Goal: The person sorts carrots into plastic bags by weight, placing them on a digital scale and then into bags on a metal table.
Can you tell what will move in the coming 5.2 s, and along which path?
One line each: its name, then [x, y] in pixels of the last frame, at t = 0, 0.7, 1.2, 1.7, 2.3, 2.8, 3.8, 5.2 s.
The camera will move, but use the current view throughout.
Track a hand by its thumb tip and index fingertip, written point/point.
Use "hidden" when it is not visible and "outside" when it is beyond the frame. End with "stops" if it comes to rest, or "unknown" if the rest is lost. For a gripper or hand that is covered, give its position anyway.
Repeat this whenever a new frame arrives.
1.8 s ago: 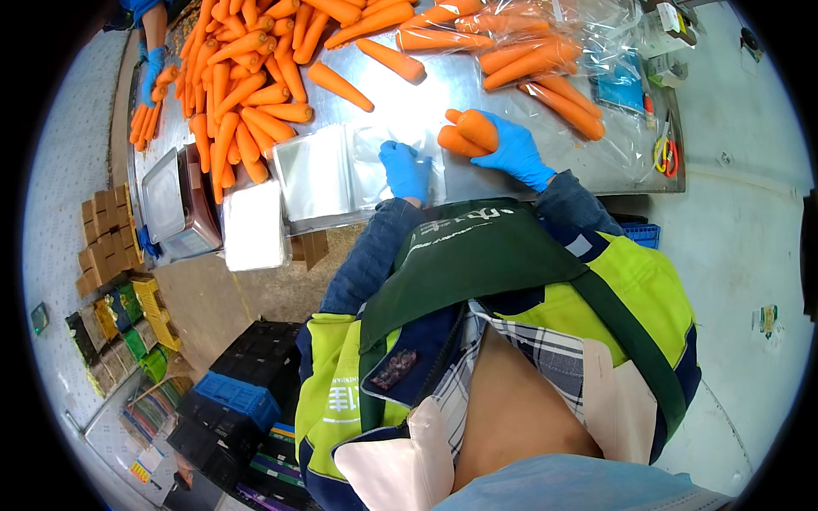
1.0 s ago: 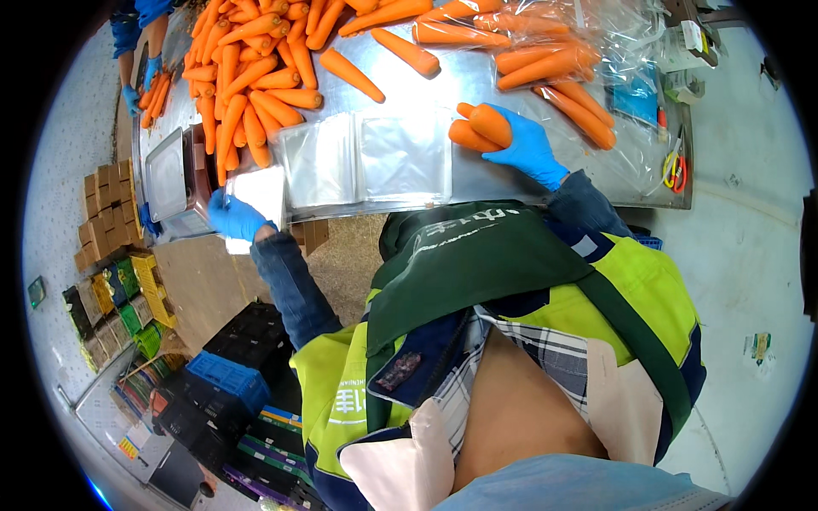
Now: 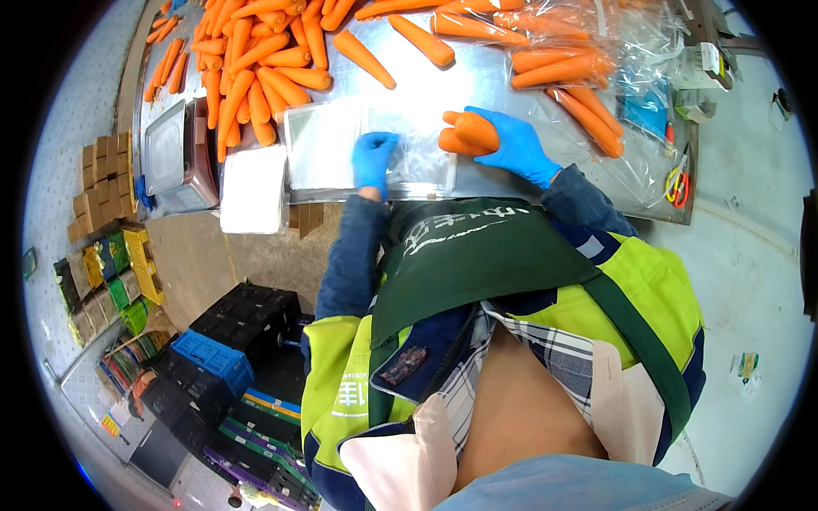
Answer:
bunch of three carrots: [468, 133] [442, 122] [482, 152] [473, 159] [461, 14] outside hidden hidden
clear plastic bag: [409, 147] [408, 121] [466, 115] [471, 154] [470, 0] hidden hidden hidden
left hand: [394, 139]/[391, 138] [452, 145]/[454, 141] [451, 131]/[448, 120] [460, 178]/[453, 176] outside unknown
right hand: [478, 155]/[472, 110] [446, 152]/[438, 95] [475, 152]/[474, 133] [495, 165]/[489, 173] outside unknown

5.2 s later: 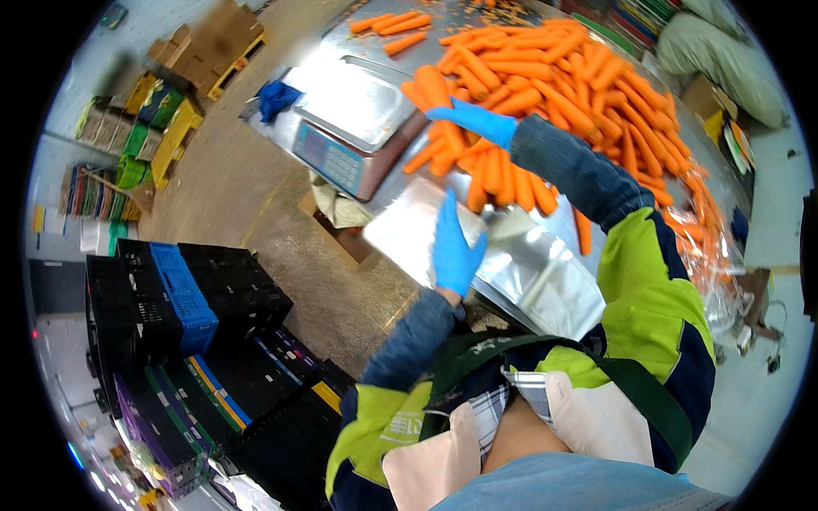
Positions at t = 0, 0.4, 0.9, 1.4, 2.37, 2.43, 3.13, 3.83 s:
bunch of carrots: [435, 102] [374, 106] [373, 98] [506, 250] [607, 320] [604, 320] [605, 301] [694, 249]
clear plastic bag: [562, 294] hidden hidden hidden [559, 297] [558, 295] [592, 291] [707, 249]
left hand: [485, 233]/[451, 194] [465, 280]/[464, 267] [467, 290]/[468, 281] [504, 231]/[509, 212] [565, 309]/[562, 302] [563, 308]/[560, 301] [591, 321]/[598, 307] [659, 299]/[658, 295]
right hand: [432, 115]/[428, 113] [383, 107]/[384, 84] [380, 118]/[362, 84] [503, 284]/[509, 225] [606, 341]/[623, 302] [605, 341]/[619, 302] [593, 325]/[621, 288] [774, 238]/[762, 235]

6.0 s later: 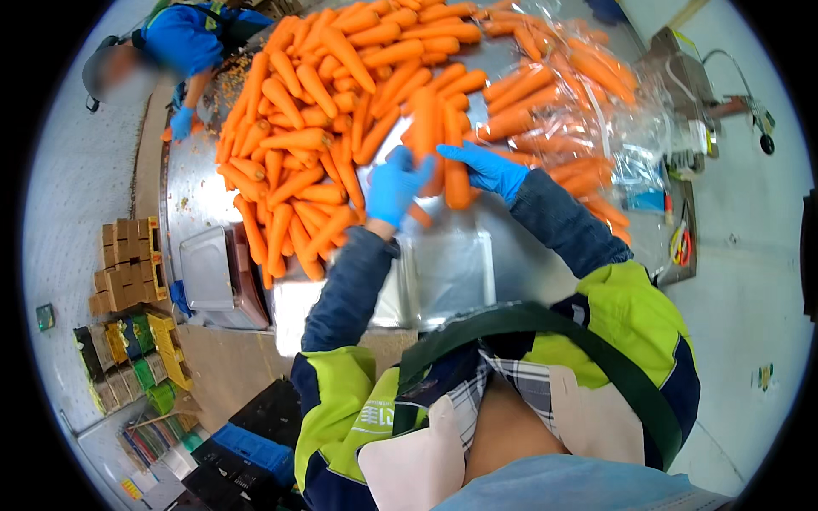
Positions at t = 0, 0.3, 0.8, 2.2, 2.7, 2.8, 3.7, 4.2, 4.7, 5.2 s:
bunch of three carrots: [438, 147] [527, 195] [507, 243] [473, 169] [581, 60] [597, 69] [597, 69] [597, 69] hidden hidden
clear plastic bag: [451, 275] [455, 281] [446, 275] [505, 152] [586, 62] [602, 71] [602, 71] [602, 71] hidden hidden
bunch of three carrots: hidden hidden hidden hidden hidden hidden [347, 75] [412, 175] [536, 239] [494, 265]
left hand: [432, 155]/[417, 167] [465, 246]/[454, 247] [461, 274]/[455, 274] [501, 190]/[520, 201] [399, 193]/[398, 192] [352, 169]/[344, 164] [301, 101]/[305, 76] [386, 158]/[380, 143] [471, 258]/[458, 251] [471, 275]/[468, 271]
right hand: [442, 147]/[427, 145] [521, 225]/[516, 202] [527, 277]/[508, 232] [621, 107]/[597, 136] [583, 78]/[576, 42] [470, 102]/[449, 71] [330, 57]/[328, 71] [410, 172]/[404, 156] [527, 259]/[534, 215] [509, 274]/[472, 242]

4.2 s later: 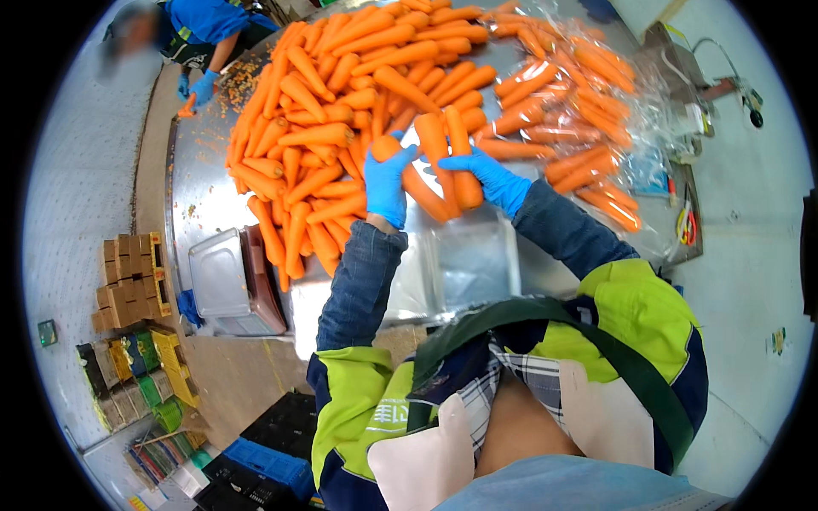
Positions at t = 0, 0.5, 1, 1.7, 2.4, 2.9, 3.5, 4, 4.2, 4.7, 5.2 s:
bunch of three carrots: [441, 164] [556, 224] [518, 252] [523, 276] [605, 78] [596, 60] hidden hidden hidden hidden hidden
clear plastic bag: [473, 262] [478, 266] [484, 264] [522, 276] [638, 72] [617, 62] hidden hidden hidden hidden hidden
bunch of three carrots: hidden hidden hidden hidden hidden hidden hidden [313, 100] [310, 128] [398, 186] [540, 250]
left hand: [417, 146]/[408, 133] [494, 247]/[481, 241] [496, 263]/[494, 258] [508, 301]/[503, 299] [623, 47]/[626, 55] [566, 218]/[562, 220] [367, 221]/[369, 221] [343, 190]/[336, 180] [305, 140]/[308, 137] [386, 177]/[384, 160] [484, 237]/[482, 217]
right hand: [440, 160]/[430, 147] [551, 243]/[552, 201] [532, 261]/[497, 230] [541, 292]/[539, 298] [645, 1]/[638, 21] [656, 31]/[655, 28] [494, 39]/[484, 31] [321, 119]/[315, 97] [323, 139]/[313, 114] [407, 171]/[397, 171] [538, 248]/[515, 232]

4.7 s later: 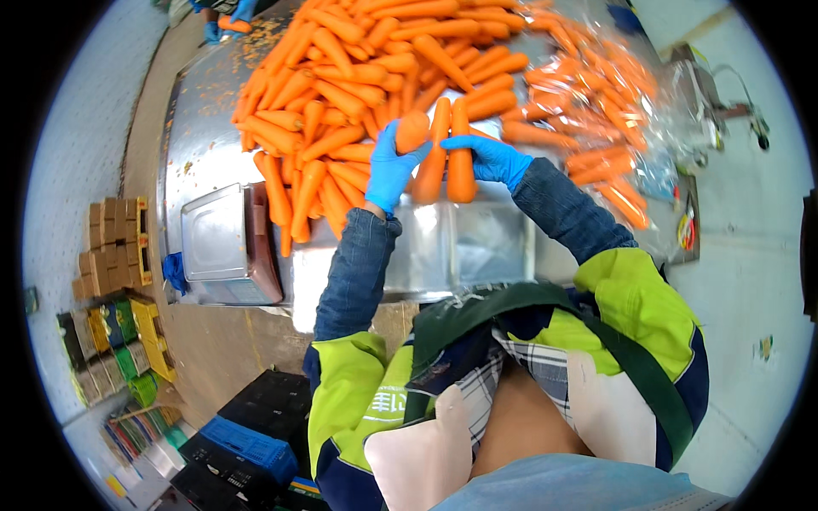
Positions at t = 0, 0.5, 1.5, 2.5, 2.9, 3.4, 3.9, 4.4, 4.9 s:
bunch of three carrots: [438, 149] [567, 233] [555, 256] [602, 212] [656, 78] [636, 64] hidden hidden hidden
clear plastic bag: [492, 249] [492, 242] [535, 234] [604, 199] [677, 75] [645, 68] hidden hidden hidden
pair of carrots: hidden hidden hidden hidden hidden [489, 107] [460, 127] [442, 157] [412, 184]
left hand: [427, 139]/[426, 122] [509, 216]/[509, 195] [528, 245]/[518, 230] [560, 172]/[561, 175] [529, 224]/[528, 214] [491, 224]/[488, 220] [481, 179]/[476, 178] [426, 143]/[441, 137] [390, 166]/[403, 157]
right hand: [448, 137]/[432, 138] [564, 231]/[540, 214] [542, 246]/[525, 247] [633, 150]/[606, 151] [715, 53]/[699, 47] [605, 103]/[604, 83] [489, 117]/[468, 107] [455, 152]/[445, 148] [419, 181]/[411, 163]

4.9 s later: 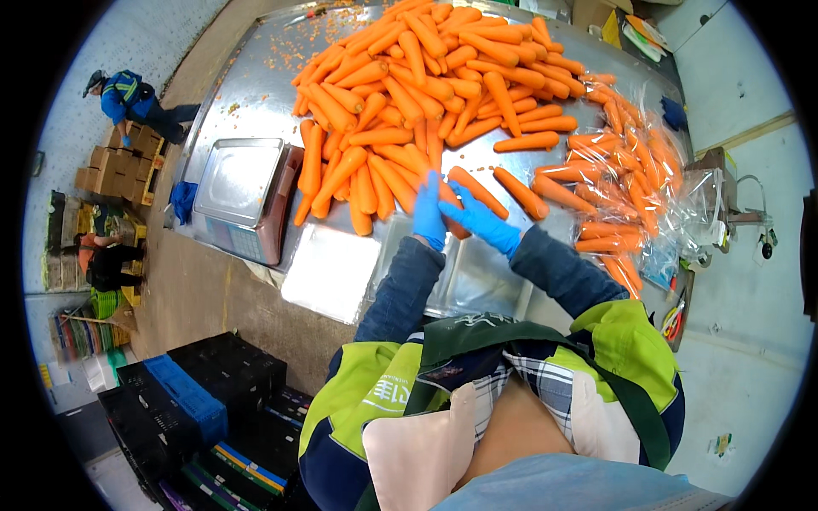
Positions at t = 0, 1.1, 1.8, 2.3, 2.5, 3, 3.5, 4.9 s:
pair of carrots: [441, 198] [476, 227] [553, 294] [547, 294] [545, 295] [551, 291] [551, 292] [543, 294]
clear plastic bag: [489, 281] [489, 281] [492, 278] [492, 278] [493, 279] [491, 277] [504, 289] [491, 277]
left hand: [426, 176]/[439, 173] [432, 193]/[444, 208] [506, 283]/[499, 280] [497, 280]/[492, 278] [495, 279]/[492, 277] [498, 285]/[496, 275] [475, 280]/[474, 263] [497, 278]/[495, 277]
right hand: [450, 197]/[446, 180] [491, 239]/[487, 223] [566, 315]/[564, 276] [561, 315]/[556, 277] [560, 315]/[554, 277] [563, 313]/[561, 276] [563, 311]/[563, 276] [560, 308]/[555, 275]

